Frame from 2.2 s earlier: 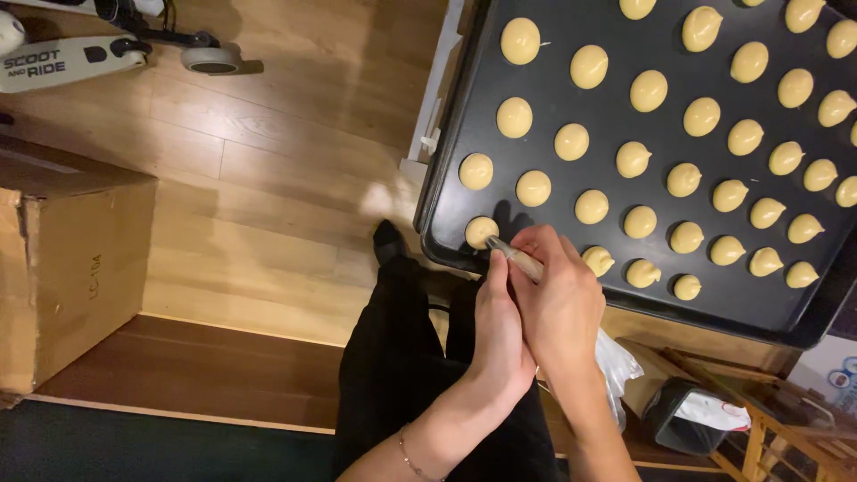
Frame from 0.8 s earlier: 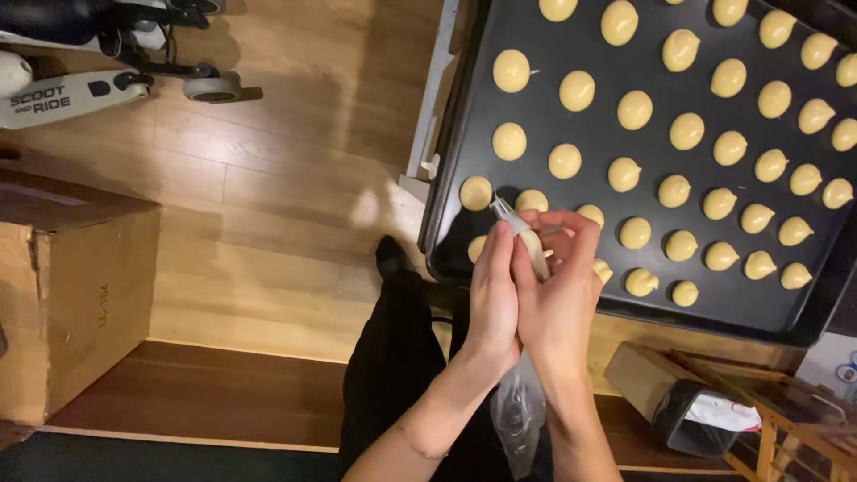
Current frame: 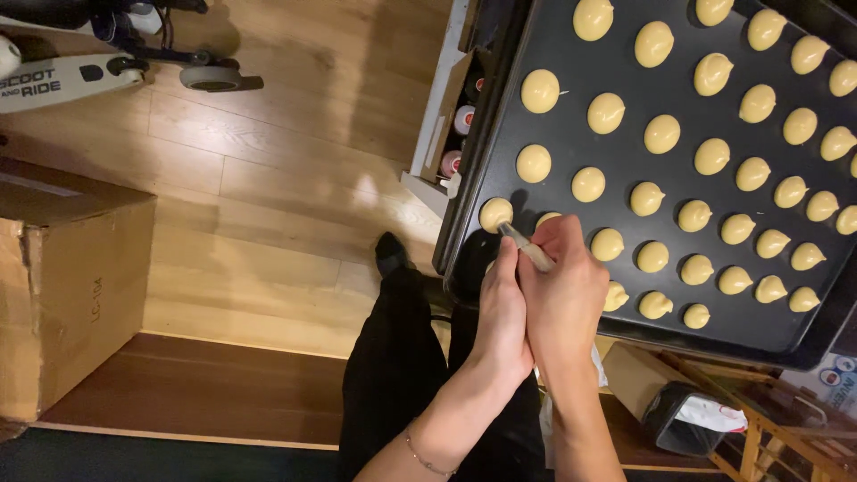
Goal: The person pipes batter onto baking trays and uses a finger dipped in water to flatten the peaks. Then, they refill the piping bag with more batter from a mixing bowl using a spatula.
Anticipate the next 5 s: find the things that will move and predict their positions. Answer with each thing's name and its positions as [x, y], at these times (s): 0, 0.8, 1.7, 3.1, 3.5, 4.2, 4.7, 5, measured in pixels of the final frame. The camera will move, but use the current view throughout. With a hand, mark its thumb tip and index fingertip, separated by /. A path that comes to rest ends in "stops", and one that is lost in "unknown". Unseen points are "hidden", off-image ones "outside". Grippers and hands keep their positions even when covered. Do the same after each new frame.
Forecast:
clear plastic piping bag with metal tip: [556, 301] [579, 301] outside outside hidden outside outside outside
left hand: [501, 243]/[540, 246] [457, 324]/[479, 329] [594, 319]/[582, 310] unknown
right hand: [524, 246]/[541, 236] [535, 242]/[550, 224] outside outside unknown

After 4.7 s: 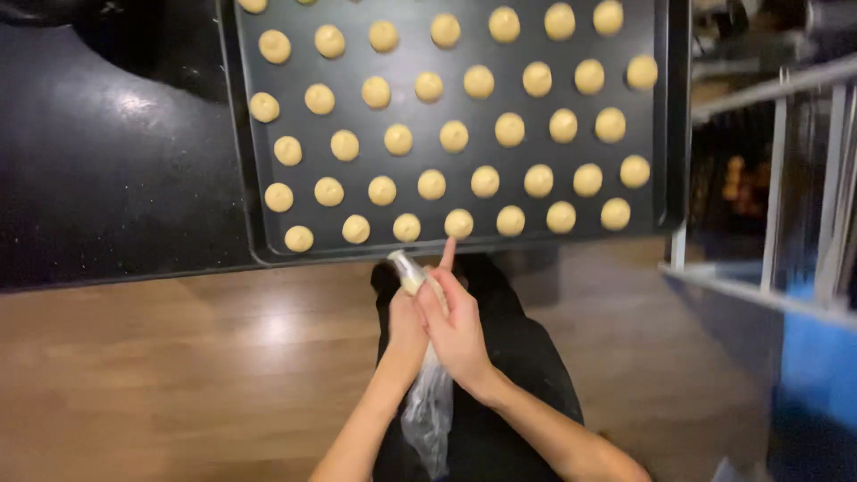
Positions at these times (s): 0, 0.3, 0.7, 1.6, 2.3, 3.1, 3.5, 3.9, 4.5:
clear plastic piping bag with metal tip: [431, 359] [502, 327] [565, 312] [583, 322] [634, 312] [552, 283] [439, 285] [449, 282] [565, 213]
left hand: [421, 284]/[425, 243] [439, 288]/[447, 242] [449, 287]/[446, 241] [474, 221]/[461, 187] [642, 239]/[655, 200] [226, 169]/[226, 164] [219, 107]/[206, 87] [167, 116]/[173, 114] [171, 107]/[171, 109]
right hand: [421, 287]/[414, 291] [533, 280]/[535, 257] [612, 263]/[609, 252] [613, 266]/[596, 255] [700, 258]/[681, 257] [608, 214]/[589, 219] [497, 219]/[476, 221] [510, 220]/[489, 219] [628, 120]/[604, 122]

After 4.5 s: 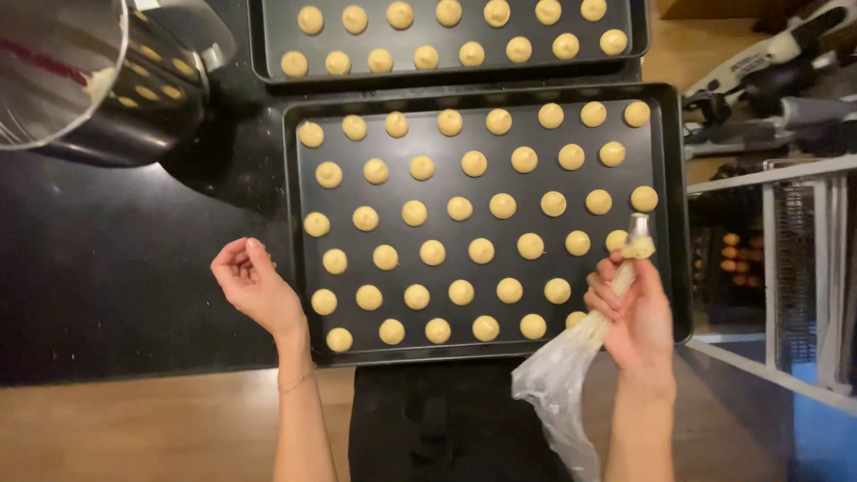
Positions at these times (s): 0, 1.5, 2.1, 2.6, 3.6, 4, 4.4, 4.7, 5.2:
clear plastic piping bag with metal tip: [587, 335] [713, 393] outside outside outside outside outside outside outside
left hand: [251, 243]/[249, 243] [221, 296]/[227, 298] [536, 240]/[531, 242] [792, 156]/[782, 155] outside outside outside outside outside
right hand: [637, 257]/[617, 260] [755, 312]/[754, 317] outside outside outside outside outside outside outside

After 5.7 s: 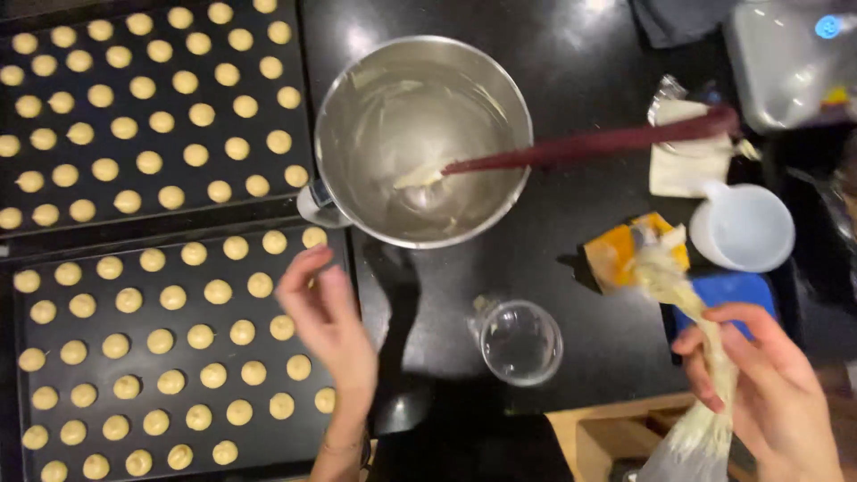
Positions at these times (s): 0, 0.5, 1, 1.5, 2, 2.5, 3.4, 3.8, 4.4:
clear plastic piping bag with metal tip: [716, 382] [660, 278] [623, 389] [613, 475] [541, 391] [566, 459] [535, 324] [511, 299] [502, 296]
white plastic cup with handle: [743, 228] [743, 228] [743, 228] [743, 228] [743, 228] [743, 228] [743, 228] [743, 228] [724, 212]
left hand: [341, 280]/[326, 261] [367, 311]/[391, 294] [458, 354]/[477, 366] [587, 456]/[615, 455] [535, 399]/[518, 358] [507, 405]/[509, 386] [451, 307]/[456, 295] [455, 269]/[462, 273] [372, 361]/[365, 348]
right hand: [736, 336]/[715, 324] [634, 262]/[609, 261] [604, 338]/[578, 316] [585, 336]/[561, 330] [548, 345]/[545, 330] [633, 358]/[611, 359] [605, 259]/[598, 263] [561, 278]/[544, 287] [690, 256]/[698, 228]

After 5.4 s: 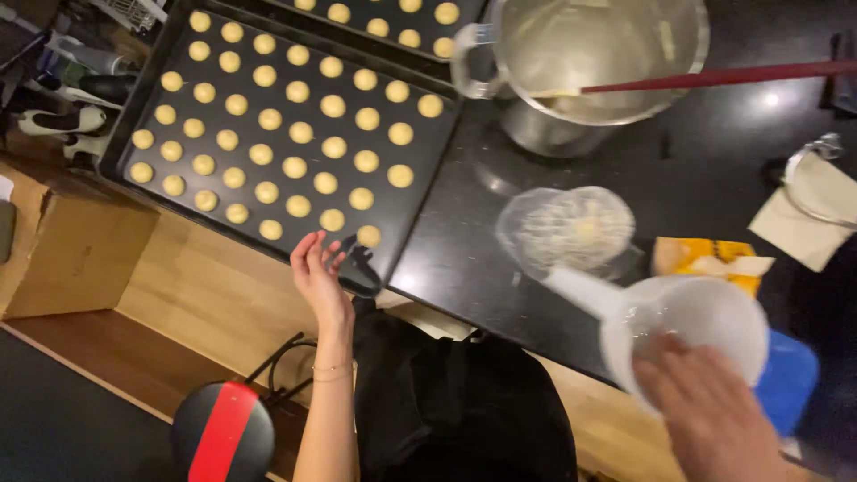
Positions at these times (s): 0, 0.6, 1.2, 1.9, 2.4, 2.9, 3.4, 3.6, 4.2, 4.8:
white plastic cup with handle: [686, 341] [445, 244] [457, 249] [468, 255] stops
left hand: [313, 244]/[312, 235] [208, 216]/[215, 204] [227, 214]/[234, 204] [171, 197]/[180, 189] [58, 136]/[71, 128] [4, 110]/[21, 105] [76, 115]/[95, 118] [145, 156]/[163, 158] [171, 195]/[189, 190] [60, 79]/[85, 80]
right hand: [672, 396]/[644, 355] [424, 277]/[424, 261] [426, 278]/[430, 260] [473, 260]/[475, 259] [497, 262]/[502, 267] [480, 245]/[490, 243] [451, 251]/[459, 241] [472, 255]/[478, 253] [481, 255]/[486, 256] [444, 228]/[456, 227]

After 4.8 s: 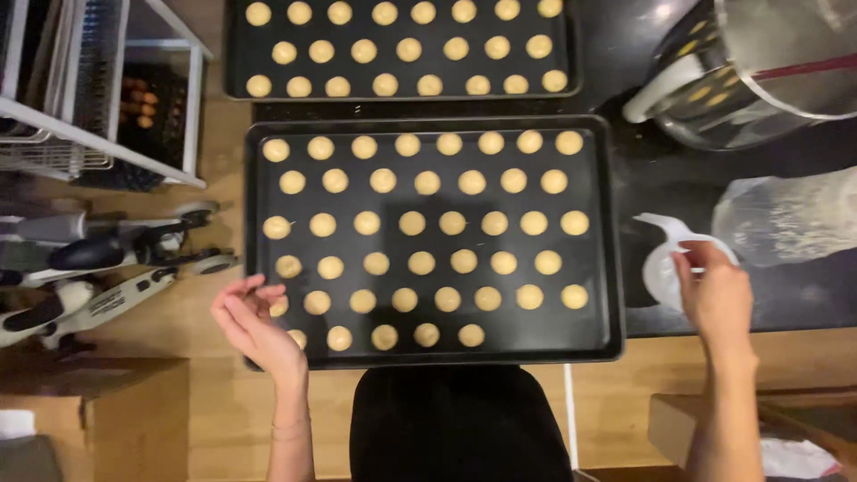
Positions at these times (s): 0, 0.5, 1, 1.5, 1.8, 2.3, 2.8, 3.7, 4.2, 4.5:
yellow batter dollop: [574, 222] [574, 222] [574, 222] [569, 224] [573, 235] [841, 188] outside outside [845, 208] [854, 208]
left hand: [228, 298]/[244, 284] [234, 302]/[251, 285] [268, 331]/[282, 316] [270, 327]/[284, 313] [268, 322]/[282, 309] [268, 310]/[283, 296] [486, 294]/[478, 277] [706, 177]/[702, 183] stops
right hand: [675, 258]/[682, 251] [632, 242]/[643, 227] [574, 241]/[566, 210] [575, 236]/[564, 221] [579, 246]/[569, 232] [817, 200]/[838, 178] [846, 236]/outside [840, 283]/outside [795, 297]/[831, 269] [804, 320]/[838, 279]

